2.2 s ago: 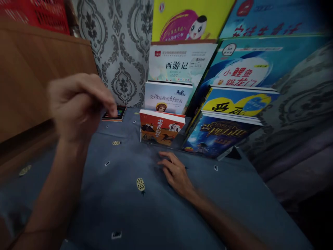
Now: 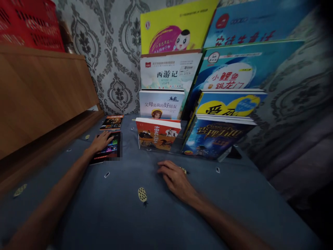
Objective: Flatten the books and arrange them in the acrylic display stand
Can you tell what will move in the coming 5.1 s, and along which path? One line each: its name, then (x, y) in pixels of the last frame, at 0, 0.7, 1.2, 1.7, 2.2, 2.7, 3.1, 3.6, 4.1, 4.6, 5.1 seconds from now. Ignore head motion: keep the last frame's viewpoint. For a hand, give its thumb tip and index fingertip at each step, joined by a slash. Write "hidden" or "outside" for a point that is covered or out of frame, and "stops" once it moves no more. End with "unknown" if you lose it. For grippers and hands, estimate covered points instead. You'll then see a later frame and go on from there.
black and red paperback with Great Wall cover (名胜典故): (107, 147) (122, 183) (142, 204) (143, 200) (142, 201) (143, 203) (143, 202) (140, 199) (141, 199) (135, 181) (135, 180)
left hand: (113, 136)/(112, 131) (132, 167)/(132, 155) (144, 177)/(150, 170) (143, 177)/(147, 170) (143, 176)/(147, 169) (143, 177)/(146, 170) (143, 178)/(146, 170) (143, 175)/(147, 167) (172, 213)/(163, 184) (147, 195)/(153, 188) (126, 178)/(126, 163)
right hand: (165, 172)/(157, 174) (164, 173)/(156, 175) (157, 179)/(150, 177) (167, 182)/(160, 178) (167, 181)/(159, 177) (170, 177)/(163, 173) (171, 176)/(165, 172) (171, 177)/(164, 172) (174, 177)/(166, 173) (159, 181)/(150, 176) (150, 173)/(145, 163)

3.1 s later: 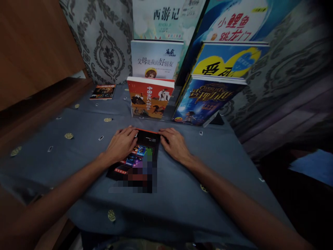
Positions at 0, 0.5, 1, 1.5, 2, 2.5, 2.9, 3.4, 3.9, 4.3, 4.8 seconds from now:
black and red paperback with Great Wall cover (名胜典故): (135, 158) (134, 155) (135, 155) (128, 141) (128, 142) (129, 142) (131, 144) (129, 143) (128, 142) (128, 137) (137, 145)
left hand: (135, 138)/(139, 133) (135, 136)/(139, 130) (159, 161)/(153, 143) (138, 150)/(144, 145) (120, 139)/(119, 129) (119, 138)/(119, 129) (119, 139)/(120, 131) (119, 163)/(122, 141) (116, 155)/(117, 151) (111, 151)/(112, 139) (116, 129)/(117, 129)
right hand: (161, 136)/(155, 134) (161, 137)/(154, 134) (163, 137)/(156, 134) (149, 139)/(141, 136) (142, 135)/(137, 127) (142, 136)/(137, 128) (144, 143)/(140, 133) (142, 166)/(139, 147) (147, 156)/(139, 146) (150, 142)/(145, 139) (155, 130)/(154, 133)

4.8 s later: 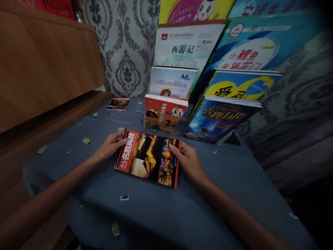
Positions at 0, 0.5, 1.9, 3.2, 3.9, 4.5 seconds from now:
black and red paperback with Great Wall cover (名胜典故): (149, 157) (151, 160) (143, 157) (144, 157) (144, 155) (140, 156)
left hand: (131, 139)/(131, 139) (143, 154)/(145, 147) (153, 147)/(156, 145) (146, 143)/(149, 143) (153, 186)/(164, 187) (150, 189)/(160, 187)
right hand: (168, 143)/(166, 147) (167, 150)/(164, 143) (158, 161)/(154, 160) (158, 144)/(155, 138) (158, 143)/(155, 140) (155, 157)/(151, 148)

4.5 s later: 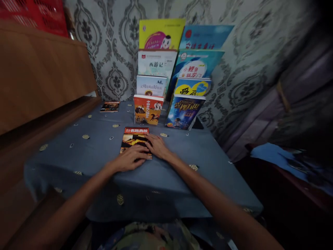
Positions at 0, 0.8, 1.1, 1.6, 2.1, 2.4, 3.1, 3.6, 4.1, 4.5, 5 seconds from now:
black and red paperback with Great Wall cover (名胜典故): (135, 141) (133, 160) (134, 156) (135, 157) (133, 158) (132, 158) (134, 160) (137, 148) stops
left hand: (145, 160)/(152, 159) (134, 170)/(139, 168) (131, 152)/(135, 146) (134, 151)/(133, 146) (134, 151)/(133, 145) (134, 150)/(133, 145) (133, 149)/(133, 143) (138, 142)/(137, 137) (140, 139)/(140, 135) (139, 140)/(139, 133) (136, 134)/(134, 129)
right hand: (146, 142)/(143, 136) (145, 162)/(142, 153) (137, 152)/(136, 149) (139, 150)/(141, 147) (138, 161)/(140, 155) (136, 165)/(137, 156) (134, 184)/(134, 165) (140, 169)/(140, 152) (139, 144)/(139, 135) (147, 141)/(148, 131) (148, 141)/(149, 133)

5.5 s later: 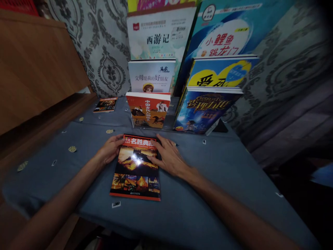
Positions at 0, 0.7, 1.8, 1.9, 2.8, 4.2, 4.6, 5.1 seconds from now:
black and red paperback with Great Wall cover (名胜典故): (137, 165) (138, 163) (129, 155) (129, 155) (130, 160) (134, 158) (133, 163) (134, 141)
left hand: (129, 140)/(128, 136) (128, 134)/(132, 134) (154, 163)/(151, 158) (152, 161)/(150, 159) (132, 150)/(133, 148) (127, 150)/(127, 142) (125, 147)/(126, 140) (110, 140)/(117, 129)
right hand: (148, 156)/(150, 142) (152, 150)/(147, 146) (162, 143)/(158, 138) (161, 143)/(158, 139) (156, 151)/(152, 149) (152, 153)/(149, 150) (151, 157)/(148, 149) (159, 147)/(153, 148)

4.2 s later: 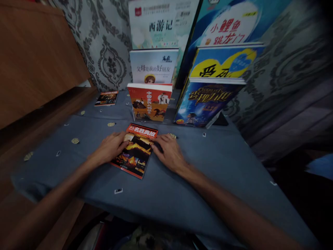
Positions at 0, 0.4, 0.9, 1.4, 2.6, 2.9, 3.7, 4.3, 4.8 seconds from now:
black and red paperback with Great Wall cover (名胜典故): (135, 149) (134, 154) (135, 130) (134, 137) (141, 48) (147, 62) (154, 74) (147, 78) (147, 82)
left hand: (128, 141)/(128, 134) (126, 138)/(127, 132) (112, 129)/(119, 119) (119, 136)/(126, 133) (128, 48)/(127, 24) (137, 62)/(138, 51) (143, 78)/(145, 74) (137, 84)/(139, 80) (128, 68)/(133, 74)
right hand: (152, 145)/(150, 142) (151, 148)/(149, 140) (159, 135)/(154, 138) (157, 146)/(152, 149) (176, 98)/(171, 88) (207, 74)/(201, 60) (172, 109)/(164, 104) (167, 111)/(161, 107) (166, 111)/(162, 106)

